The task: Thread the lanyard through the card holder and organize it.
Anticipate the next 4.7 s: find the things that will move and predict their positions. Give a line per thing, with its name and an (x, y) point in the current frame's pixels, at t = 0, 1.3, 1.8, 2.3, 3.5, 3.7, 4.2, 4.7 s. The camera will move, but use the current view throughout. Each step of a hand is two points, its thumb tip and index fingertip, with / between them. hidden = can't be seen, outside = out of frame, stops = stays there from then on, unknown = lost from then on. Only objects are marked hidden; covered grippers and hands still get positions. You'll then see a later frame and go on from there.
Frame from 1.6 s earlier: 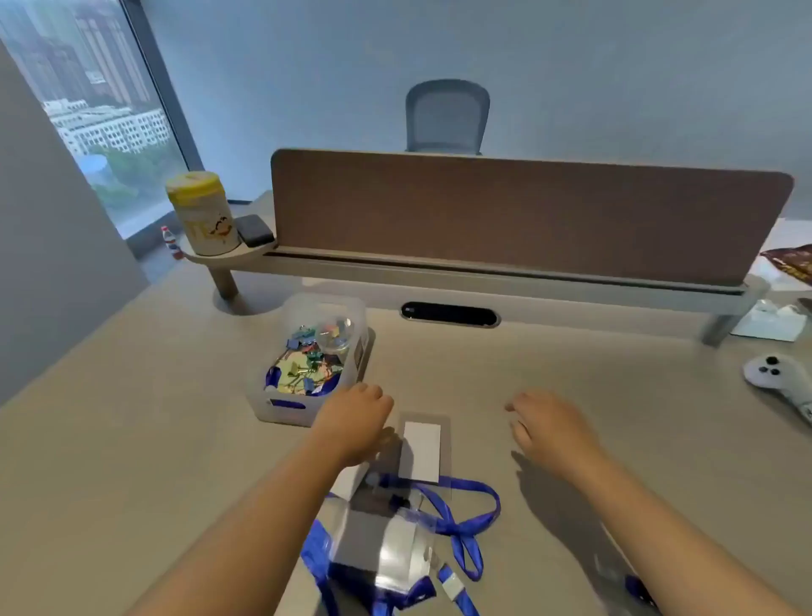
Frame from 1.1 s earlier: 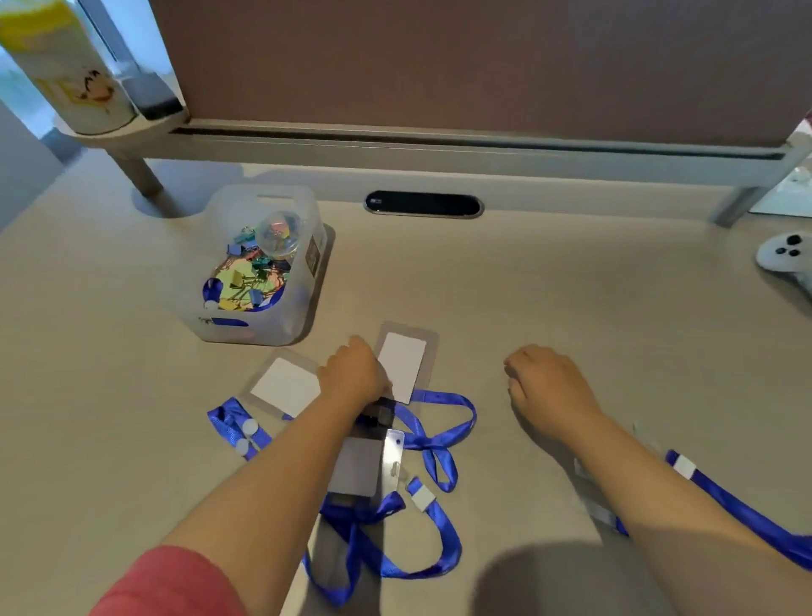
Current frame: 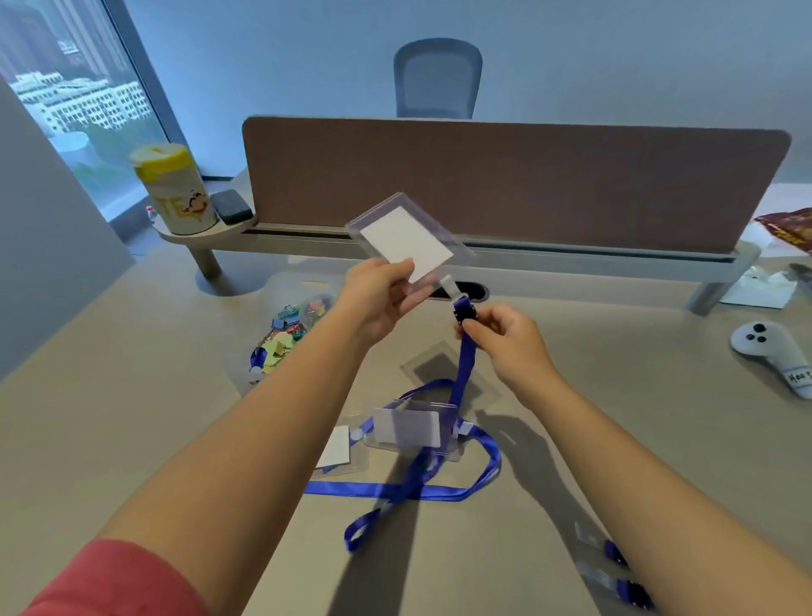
clear card holder with white card: (405, 241) (426, 325) (414, 340) (410, 375) (392, 458) (394, 431) (382, 392) (385, 347)
blue lanyard with black buckle: (457, 387) (503, 377) (444, 382) (489, 441) (472, 509) (462, 479) (432, 419) (430, 426)
left hand: (415, 263)/(418, 263) (438, 278)/(437, 270) (428, 292)/(432, 264) (407, 368)/(410, 345) (413, 395)/(410, 383) (412, 362)/(408, 355) (379, 326)/(384, 330) (394, 351)/(388, 324)
right hand: (464, 319)/(455, 318) (457, 267)/(462, 282) (427, 313)/(428, 321) (427, 339)/(422, 357) (422, 396)/(419, 396) (421, 364)/(421, 379) (395, 337)/(390, 340) (401, 319)/(398, 338)

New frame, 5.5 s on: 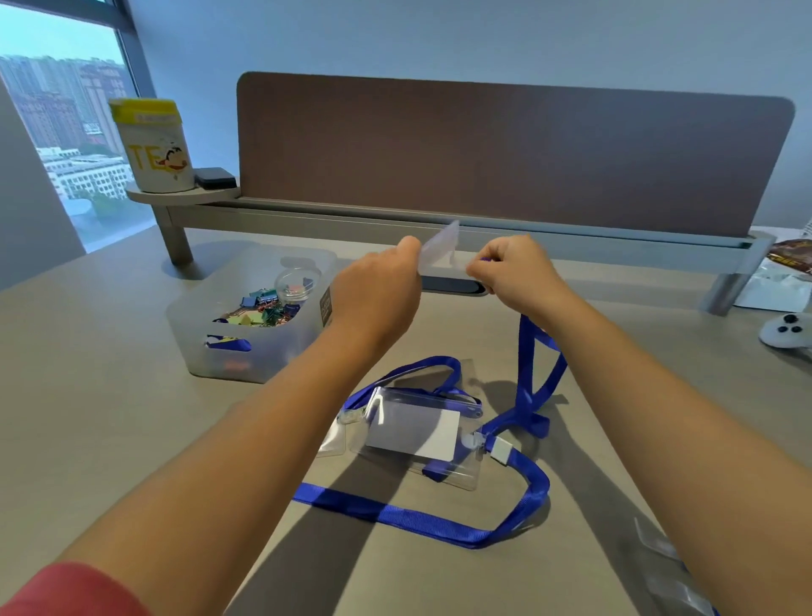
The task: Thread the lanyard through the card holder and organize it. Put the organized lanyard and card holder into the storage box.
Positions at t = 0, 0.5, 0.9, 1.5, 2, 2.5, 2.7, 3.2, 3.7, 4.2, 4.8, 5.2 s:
clear card holder with white card: (438, 248) (439, 312) (445, 324) (347, 279) (162, 241) (206, 232) (285, 239) (558, 355) (654, 414) (639, 377) (600, 372) (594, 317)
blue lanyard with black buckle: (530, 368) (576, 447) (577, 452) (452, 311) (257, 229) (277, 308) (292, 296) stops
left hand: (421, 270)/(409, 260) (424, 311)/(419, 306) (426, 324)/(421, 314) (327, 256)/(331, 266) (123, 225)/(138, 228) (175, 244)/(186, 223) (252, 246)/(262, 238) (537, 345)/(540, 343) (626, 402)/(628, 402) (624, 358)/(615, 358) (592, 318)/(602, 319) (576, 316)/(579, 290)
right hand: (470, 259)/(467, 274) (507, 423)/(510, 391) (510, 412)/(518, 412) (457, 270)/(451, 277) (273, 222)/(264, 202) (279, 292)/(274, 283) (334, 285)/(330, 279) (615, 401)/(611, 396) (713, 520)/(748, 525) (744, 363)/(752, 367) (633, 322)/(633, 351) (612, 315)/(609, 334)

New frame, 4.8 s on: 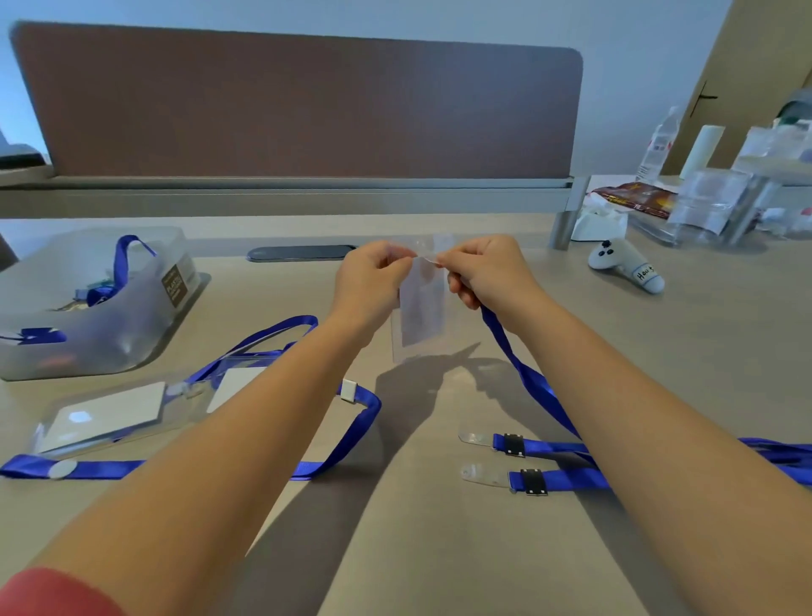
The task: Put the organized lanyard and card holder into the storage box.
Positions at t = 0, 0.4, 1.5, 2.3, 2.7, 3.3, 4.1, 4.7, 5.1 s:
clear card holder with white card: (421, 301) (395, 248) (321, 244) (254, 210) (242, 186) (213, 152) (257, 152) (328, 159) (258, 219)
blue lanyard with white clasp: (533, 381) (510, 383) (451, 372) (387, 358) (363, 325) (342, 294) (421, 273) (510, 192) (445, 266)
left hand: (406, 252)/(419, 253) (386, 251)/(391, 227) (348, 268)/(360, 236) (299, 220)/(295, 228) (303, 210)/(297, 225) (277, 193)/(282, 199) (311, 199)/(316, 204) (360, 206)/(373, 211) (295, 259)/(299, 265)
right hand: (438, 250)/(436, 275) (418, 245)/(412, 262) (365, 245)/(354, 262) (308, 236)/(303, 227) (305, 216)/(300, 224) (345, 220)/(340, 226) (421, 188)/(411, 186) (475, 176)/(461, 169) (396, 259)/(387, 269)

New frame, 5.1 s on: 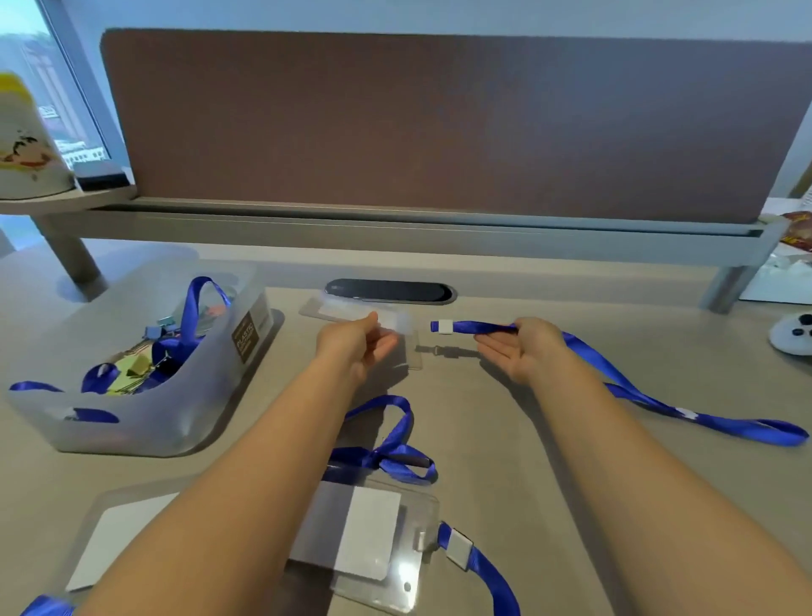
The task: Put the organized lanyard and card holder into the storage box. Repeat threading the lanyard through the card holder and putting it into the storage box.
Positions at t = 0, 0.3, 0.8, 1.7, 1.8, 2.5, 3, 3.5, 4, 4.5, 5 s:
clear card holder with white card: (362, 315) (332, 355) (234, 457) stops
blue lanyard with white clasp: (615, 381) (594, 382) (572, 469) stops
clear card holder with white card: (121, 533) (121, 533) (121, 533) (146, 448) (149, 438) (218, 397) (232, 430) (223, 473) (228, 491) (249, 503) (247, 487)
blue lanyard with black buckle: (387, 445) (387, 445) (387, 445) (245, 483) (241, 494) (327, 500) (331, 516) (333, 546) (336, 554) (330, 550) (325, 561)
left hand: (383, 317)/(387, 324) (366, 331)/(368, 350) (304, 427)/(297, 399) (191, 369)/(218, 339) (196, 349)/(225, 324) (243, 408)/(243, 368) (265, 389)/(260, 352) (257, 392)/(241, 369) (237, 412)/(226, 389) (239, 337)/(241, 343) (222, 300)/(244, 307)
right hand: (509, 326)/(493, 331) (487, 346)/(471, 345) (427, 392)/(427, 396) (299, 395)/(301, 347) (273, 402)/(273, 336) (274, 329)/(304, 352) (288, 357)/(266, 346) (269, 346)/(269, 355) (259, 353)/(265, 364) (261, 329)/(260, 344) (259, 323)/(248, 361)

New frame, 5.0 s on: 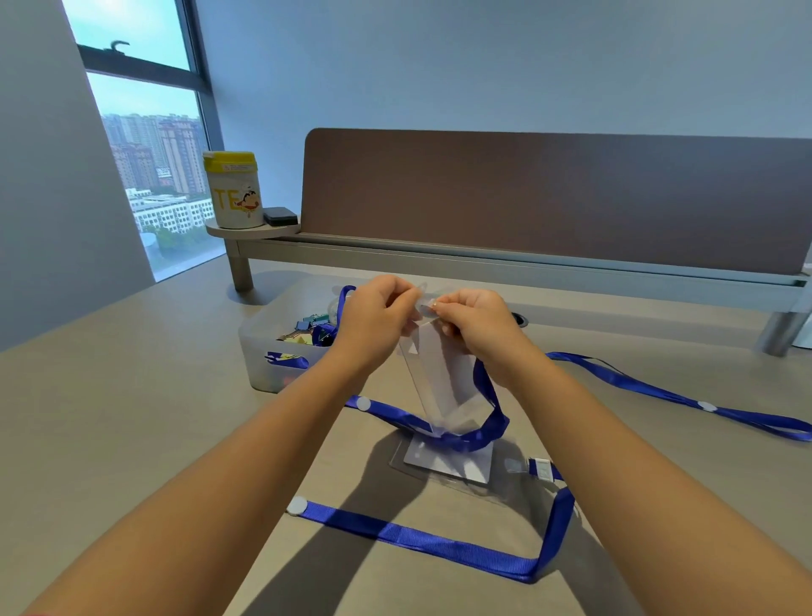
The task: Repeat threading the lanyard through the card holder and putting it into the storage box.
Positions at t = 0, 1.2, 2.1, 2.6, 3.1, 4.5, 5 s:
clear card holder with white card: (443, 368) (375, 349) (308, 388) (301, 353) (232, 318) (676, 442) (659, 404)
blue lanyard with black buckle: (469, 436) (450, 440) (475, 401) (396, 335) (330, 286) (333, 327) (333, 327)
left hand: (415, 280)/(418, 289) (359, 305)/(359, 309) (296, 340)/(299, 340) (283, 300)/(287, 307) (206, 275)/(212, 291) (668, 428)/(663, 426) (636, 385)/(638, 382)
right hand: (431, 296)/(423, 317) (421, 337)/(422, 344) (398, 401)/(402, 396) (413, 291)/(410, 289) (344, 247)/(341, 248) (709, 596)/(736, 575) (694, 449)/(711, 457)

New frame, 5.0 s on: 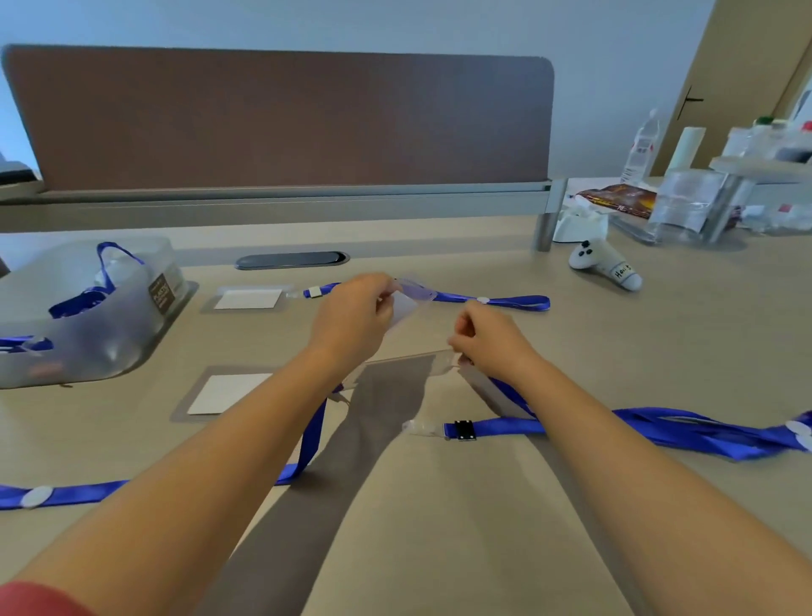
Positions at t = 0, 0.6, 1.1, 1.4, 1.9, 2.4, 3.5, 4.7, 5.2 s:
clear card holder with white card: (409, 301) (373, 280) (338, 250) (335, 254) (331, 262) (295, 274) (278, 280) (174, 216) (201, 241)
blue lanyard with black buckle: (622, 417) (474, 338) (441, 339) (419, 341) (409, 353) (389, 351) (365, 330) (328, 244) (415, 216)
left hand: (385, 288)/(394, 286) (350, 238)/(358, 223) (318, 246)/(323, 224) (315, 257)/(322, 228) (293, 323)/(310, 281) (306, 249)/(313, 251) (260, 241)/(261, 284) (199, 207)/(203, 214) (230, 244)/(234, 246)
right hand: (448, 333)/(452, 335) (392, 218)/(386, 228) (354, 247)/(356, 267) (335, 247)/(329, 262) (328, 246)/(327, 271) (311, 265)/(293, 271) (285, 245)/(267, 259) (307, 253)/(311, 240) (459, 182)/(450, 176)

